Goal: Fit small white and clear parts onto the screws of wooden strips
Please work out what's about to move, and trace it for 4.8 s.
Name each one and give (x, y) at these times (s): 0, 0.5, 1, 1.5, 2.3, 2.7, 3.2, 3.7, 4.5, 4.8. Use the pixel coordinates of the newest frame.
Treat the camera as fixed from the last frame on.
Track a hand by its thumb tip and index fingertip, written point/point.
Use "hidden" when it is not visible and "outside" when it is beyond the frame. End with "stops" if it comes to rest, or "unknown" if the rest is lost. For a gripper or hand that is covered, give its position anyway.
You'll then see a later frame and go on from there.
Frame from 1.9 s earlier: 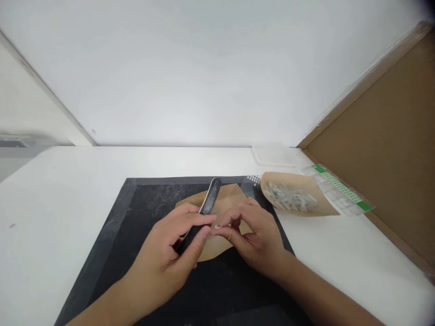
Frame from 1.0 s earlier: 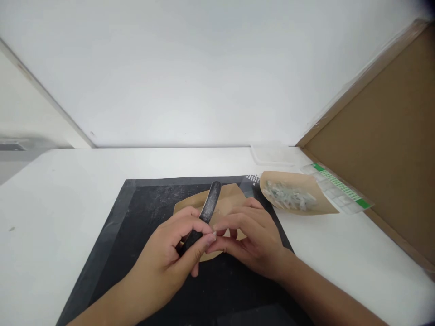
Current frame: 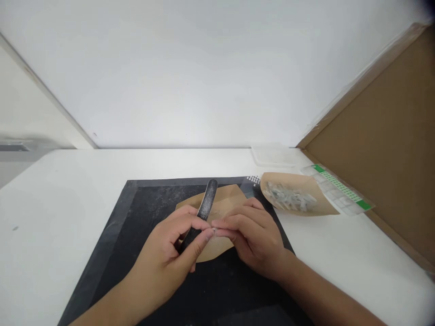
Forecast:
small clear plastic tip: (213, 229) (212, 217) (213, 213) (208, 216) (210, 217) (207, 221) (211, 212) (232, 200) (242, 190) (248, 183)
left hand: (210, 230)/(214, 236) (203, 223)/(199, 192) (205, 229)/(218, 220) (200, 231)/(218, 218) (205, 228)/(220, 217) (204, 228)/(219, 220) (204, 228)/(219, 215) (202, 222)/(211, 207) stops
right hand: (218, 228)/(216, 225) (219, 220)/(216, 219) (219, 217)/(218, 220) (215, 217)/(223, 234) (219, 211)/(226, 228) (216, 214)/(225, 231) (219, 208)/(226, 224) (234, 201)/(235, 211) (244, 193)/(246, 200) (250, 186)/(252, 186)

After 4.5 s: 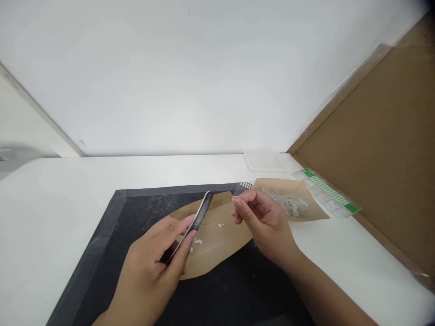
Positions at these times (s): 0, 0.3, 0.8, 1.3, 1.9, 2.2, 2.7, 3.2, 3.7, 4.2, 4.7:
black nail file: (192, 228) (192, 228) (192, 228) (193, 228) (194, 229) (194, 228) (194, 229) (193, 230) (205, 241) (201, 240) (192, 243)
small clear plastic tip: (234, 198) (240, 190) (279, 182) hidden hidden hidden hidden hidden hidden hidden hidden
small clear plastic tip: hidden hidden hidden hidden (267, 197) (268, 189) (246, 195) (239, 200) (214, 229) (211, 226) (206, 226)
left hand: (193, 235)/(202, 216) (195, 235)/(201, 216) (195, 236)/(201, 219) (195, 236)/(200, 219) (194, 235)/(200, 218) (194, 235)/(201, 220) (192, 234)/(202, 219) (192, 236)/(203, 218) (205, 248)/(214, 227) (205, 246)/(212, 225) (201, 244)/(213, 226)
right hand: (235, 202)/(238, 208) (242, 194)/(243, 193) (280, 183)/(283, 183) (274, 191)/(278, 196) (270, 196)/(272, 199) (271, 188)/(275, 195) (252, 194)/(245, 196) (242, 201)/(241, 203) (223, 232)/(218, 234) (217, 232)/(216, 232) (213, 227)/(210, 234)

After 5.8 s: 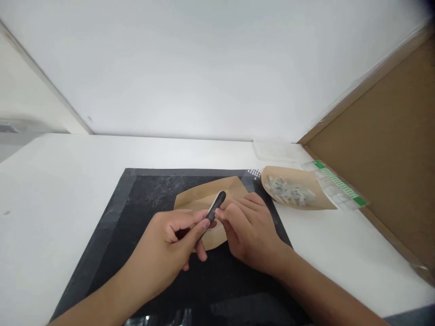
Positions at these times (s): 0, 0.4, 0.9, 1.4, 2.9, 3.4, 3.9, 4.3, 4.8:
black nail file: (205, 221) (206, 216) (203, 213) (204, 214) (196, 201) (185, 193) (197, 199) (203, 207) (204, 211)
small clear plastic tip: (215, 212) (217, 206) (213, 207) (217, 200) (233, 194) (154, 234) (221, 197) (218, 198) (217, 199)
left hand: (213, 221)/(218, 216) (209, 217)/(211, 240) (207, 216)/(205, 240) (205, 215)/(209, 231) (198, 205)/(209, 197) (189, 202)/(188, 214) (203, 203)/(209, 197) (209, 212)/(213, 201) (210, 213)/(215, 202)
right hand: (225, 212)/(227, 226) (223, 206)/(226, 221) (223, 205)/(226, 217) (224, 202)/(227, 216) (238, 198)/(241, 204) (170, 232)/(167, 237) (228, 200)/(229, 204) (223, 201)/(226, 205) (222, 200)/(225, 206)

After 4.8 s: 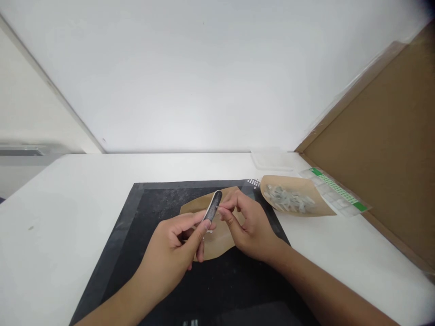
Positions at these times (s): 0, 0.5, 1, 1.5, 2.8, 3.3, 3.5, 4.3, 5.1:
black nail file: (206, 220) (204, 218) (202, 214) (206, 221) (195, 213) (208, 221) (208, 223) (203, 222) (199, 219)
small clear plastic tip: (217, 208) (219, 210) (213, 218) (219, 222) (211, 219) (217, 220) (217, 221) (210, 216) (208, 211)
left hand: (211, 222)/(216, 211) (208, 222)/(214, 208) (203, 222)/(217, 209) (212, 230)/(223, 220) (196, 225)/(195, 199) (205, 228)/(217, 220) (210, 231)/(218, 216) (209, 227)/(212, 243) (203, 223)/(197, 255)
right hand: (221, 209)/(224, 215) (221, 211)/(223, 212) (220, 220)/(226, 225) (222, 220)/(227, 226) (217, 217)/(218, 224) (222, 215)/(227, 224) (222, 214)/(227, 223) (214, 218)/(216, 222) (213, 214)/(216, 227)

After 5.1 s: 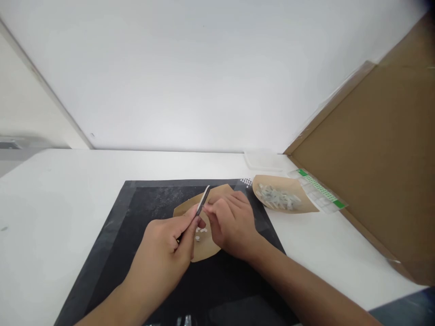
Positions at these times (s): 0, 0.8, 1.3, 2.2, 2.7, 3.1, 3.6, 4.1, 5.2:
left hand: (200, 219)/(193, 250) (202, 222)/(202, 243) (197, 218)/(203, 200) (208, 219)/(208, 209) (205, 222)/(207, 231) (204, 223)/(195, 261) (202, 222)/(198, 253) (199, 224)/(210, 231) (199, 225)/(211, 217)
right hand: (209, 210)/(211, 223) (213, 205)/(214, 216) (216, 204)/(216, 212) (218, 202)/(220, 212) (211, 209)/(214, 220) (211, 208)/(215, 220) (214, 205)/(218, 220) (216, 204)/(219, 219) (212, 207)/(213, 221)

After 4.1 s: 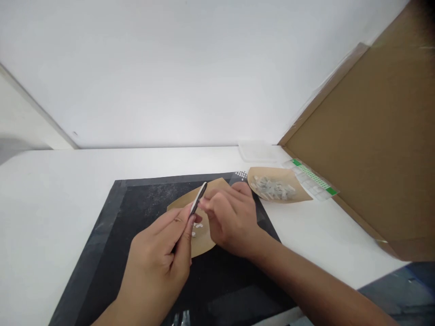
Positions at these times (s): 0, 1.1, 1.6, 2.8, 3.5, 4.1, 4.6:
black nail file: (191, 214) (190, 215) (191, 215) (189, 215) (189, 214) (170, 198) (155, 197)
small clear plastic tip: (200, 203) (195, 212) (197, 209) (195, 210) (197, 203) (211, 199) (209, 204)
left hand: (192, 222)/(204, 228) (191, 223)/(205, 214) (191, 226)/(204, 216) (193, 223)/(203, 211) (191, 224)/(203, 217) (173, 203)/(177, 183) (158, 195)/(160, 187)
right hand: (209, 200)/(213, 215) (205, 204)/(207, 218) (206, 202)/(209, 216) (204, 204)/(207, 217) (206, 203)/(207, 215) (216, 197)/(218, 206) (213, 201)/(218, 207)

